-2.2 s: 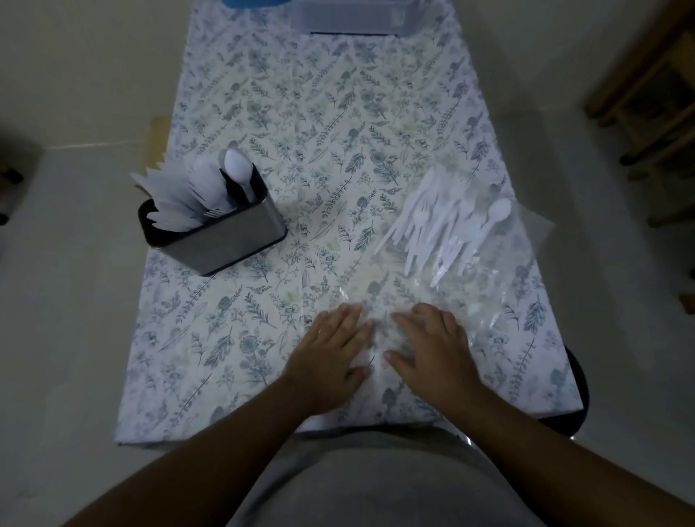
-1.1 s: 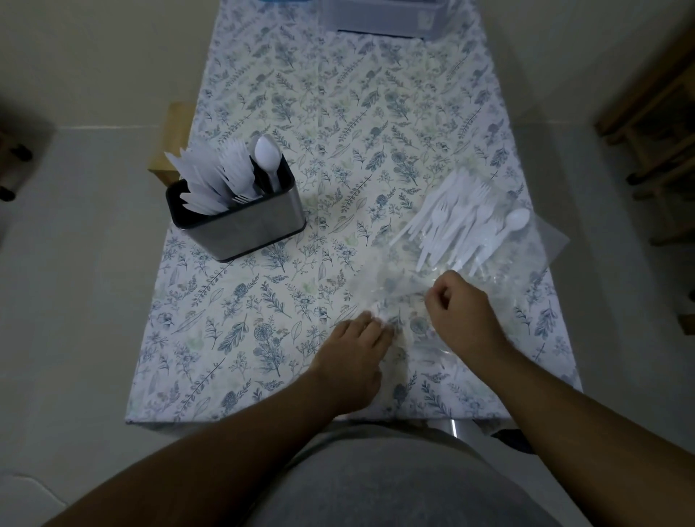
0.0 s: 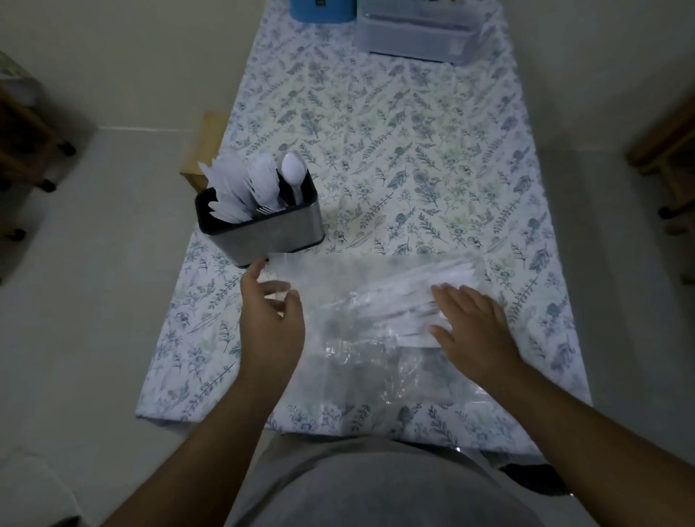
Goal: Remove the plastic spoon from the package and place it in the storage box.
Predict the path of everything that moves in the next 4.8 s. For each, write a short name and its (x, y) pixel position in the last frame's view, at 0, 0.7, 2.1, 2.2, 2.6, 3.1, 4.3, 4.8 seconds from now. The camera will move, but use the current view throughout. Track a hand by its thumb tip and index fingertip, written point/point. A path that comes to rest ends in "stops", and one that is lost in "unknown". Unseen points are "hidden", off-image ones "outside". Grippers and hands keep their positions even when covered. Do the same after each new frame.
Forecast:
clear plastic bag: (380, 331) (407, 335) (420, 340) (425, 341) (435, 330) (440, 324) (451, 315) (440, 299)
bunch of mixed white plastic cutlery: (413, 304) (407, 315) (376, 334) (375, 332) (375, 331) (374, 321) (386, 321) (290, 351)
left hand: (289, 291)/(268, 260) (298, 316)/(312, 293) (324, 345)/(318, 306) (324, 342)/(317, 302) (330, 342)/(312, 307) (346, 325)/(341, 310) (369, 335)/(364, 342) (274, 381)/(262, 376)
right hand: (433, 323)/(437, 286) (464, 289)/(445, 286) (434, 318)/(433, 288) (429, 318)/(433, 296) (418, 292)/(410, 283) (343, 353)/(372, 346) (383, 331)/(382, 276) (366, 329)/(350, 282)

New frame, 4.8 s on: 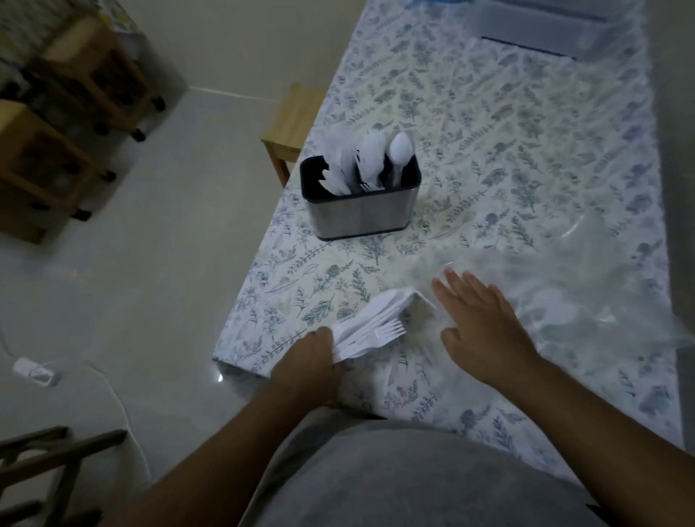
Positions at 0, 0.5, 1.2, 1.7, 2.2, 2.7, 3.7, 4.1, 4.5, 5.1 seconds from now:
clear plastic bag: (532, 310) (543, 314) (517, 339) (566, 330) (559, 339) (571, 322) (551, 319) (593, 300) (592, 310) (570, 334)
bunch of mixed white plastic cutlery: (364, 329) (359, 280) (364, 283) stops
white plastic spoon: hidden hidden hidden hidden hidden hidden hidden (601, 320) (599, 332) (549, 360)
left hand: (344, 355)/(332, 347) (369, 315)/(322, 283) (399, 297)/(420, 310) (423, 325)/(440, 336) (419, 321)/(445, 339) (454, 328)/(478, 323) (467, 340)/(453, 334) (388, 341)/(380, 358) (439, 299)/(419, 292) (467, 323)/(461, 322)
right hand: (447, 325)/(437, 274) (464, 319)/(459, 281) (561, 319)/(557, 289) (599, 301)/(578, 286) (600, 306)/(582, 279) (477, 340)/(487, 346) (510, 331)/(509, 333) (524, 344)/(502, 280) (499, 333)/(491, 290) (549, 341)/(555, 294)

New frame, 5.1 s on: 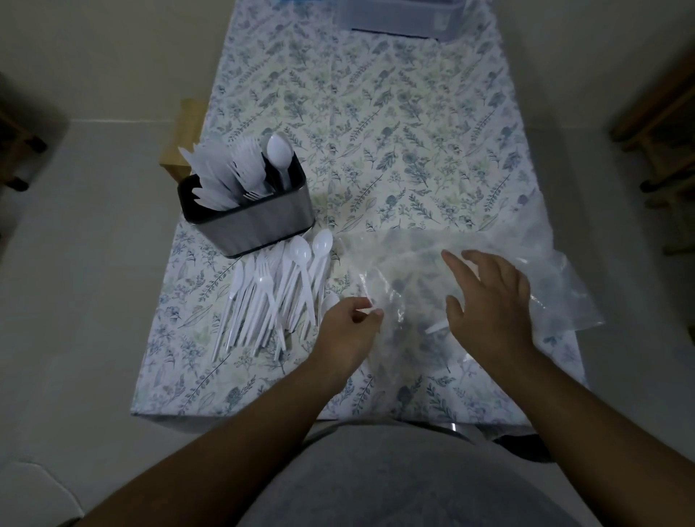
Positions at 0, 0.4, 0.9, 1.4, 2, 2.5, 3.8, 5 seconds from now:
clear plastic bag: (462, 293) (451, 302) (482, 275) (461, 284) (470, 273) (473, 246) (460, 270) (460, 270)
white plastic spoon: (454, 321) (430, 323) (428, 321) (427, 320) (425, 321) (325, 333) (298, 352) (298, 352)
left hand: (378, 307)/(375, 307) (344, 297)/(356, 304) (363, 307)/(381, 316) (372, 315)/(383, 323) (403, 329)/(398, 327) (292, 371)/(297, 380) (256, 304)/(236, 297) (315, 307)/(319, 310)
right hand: (454, 303)/(449, 259) (440, 312)/(430, 292) (454, 288)/(427, 274) (438, 309)/(436, 271) (429, 334)/(423, 300) (450, 341)/(439, 337) (331, 312)/(320, 306) (306, 281)/(290, 298)

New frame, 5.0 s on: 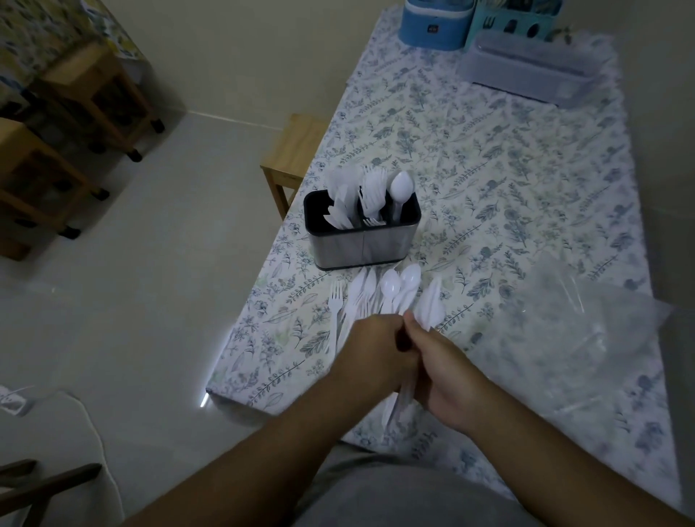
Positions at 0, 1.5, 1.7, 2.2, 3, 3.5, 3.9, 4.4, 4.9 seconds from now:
bunch of white plastic knives: (421, 331) (424, 345) (425, 346) (433, 348) (440, 354) (440, 352) (432, 334) (435, 330) (475, 308)
left hand: (412, 343)/(414, 346) (359, 327)/(336, 306) (361, 316)/(335, 300) (389, 328)/(378, 327) (376, 339)/(355, 323) (365, 341)/(351, 342) (378, 348)/(370, 345) (415, 365)/(402, 362) (396, 314)/(407, 327)
right hand: (406, 315)/(382, 325) (424, 344)/(402, 350) (426, 343)/(404, 348) (432, 341)/(410, 345) (439, 344)/(416, 350) (439, 344)/(416, 349) (431, 322)/(411, 324) (409, 319)/(404, 323) (460, 271)/(454, 299)

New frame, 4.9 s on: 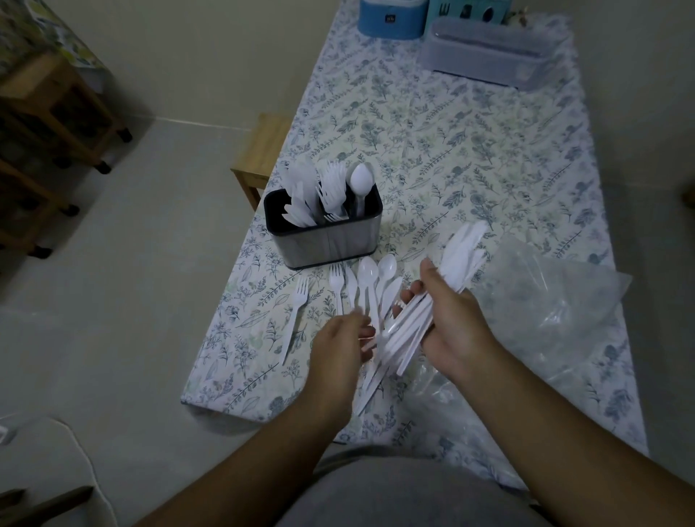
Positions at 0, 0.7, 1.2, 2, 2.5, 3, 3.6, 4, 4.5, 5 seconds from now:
bunch of white plastic knives: (437, 296) (435, 327) (434, 332) (448, 330) (446, 335) (451, 339) (454, 341) (452, 339) (458, 334) (458, 341)
left hand: (361, 308)/(375, 320) (348, 312)/(348, 317) (368, 315)/(367, 322) (350, 364)/(341, 373) (363, 301)/(359, 311) (359, 305)/(348, 308) (366, 312)/(365, 300) (363, 303)/(354, 308) (378, 326)/(379, 327) (381, 339)/(369, 337)
right hand: (420, 260)/(416, 287) (398, 317)/(411, 333) (397, 329)/(398, 329) (422, 311)/(418, 326) (410, 326)/(417, 337) (414, 330)/(423, 343) (419, 331)/(424, 340) (420, 330)/(420, 337) (430, 320)/(426, 330) (430, 328)/(427, 333)

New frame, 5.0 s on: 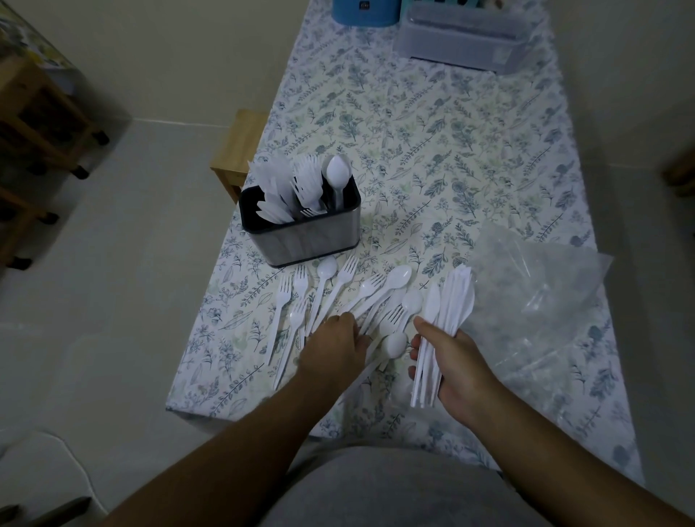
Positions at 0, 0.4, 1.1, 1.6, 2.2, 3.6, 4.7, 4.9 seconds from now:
bunch of white plastic knives: (442, 331) (446, 330) (434, 311) (430, 260) (408, 269) (260, 205) (233, 157) (242, 174)
left hand: (366, 333)/(354, 332) (363, 346)/(352, 340) (391, 349)/(388, 353) (369, 288)/(402, 285) (395, 283)/(392, 265) (258, 233)/(257, 198) (229, 185)/(233, 170) (233, 200)/(242, 190)
right hand: (414, 320)/(410, 325) (414, 336)/(422, 328) (389, 295)/(392, 305) (382, 260)/(390, 259) (424, 258)/(400, 267) (263, 219)/(249, 203) (236, 171)/(231, 156) (245, 183)/(246, 181)

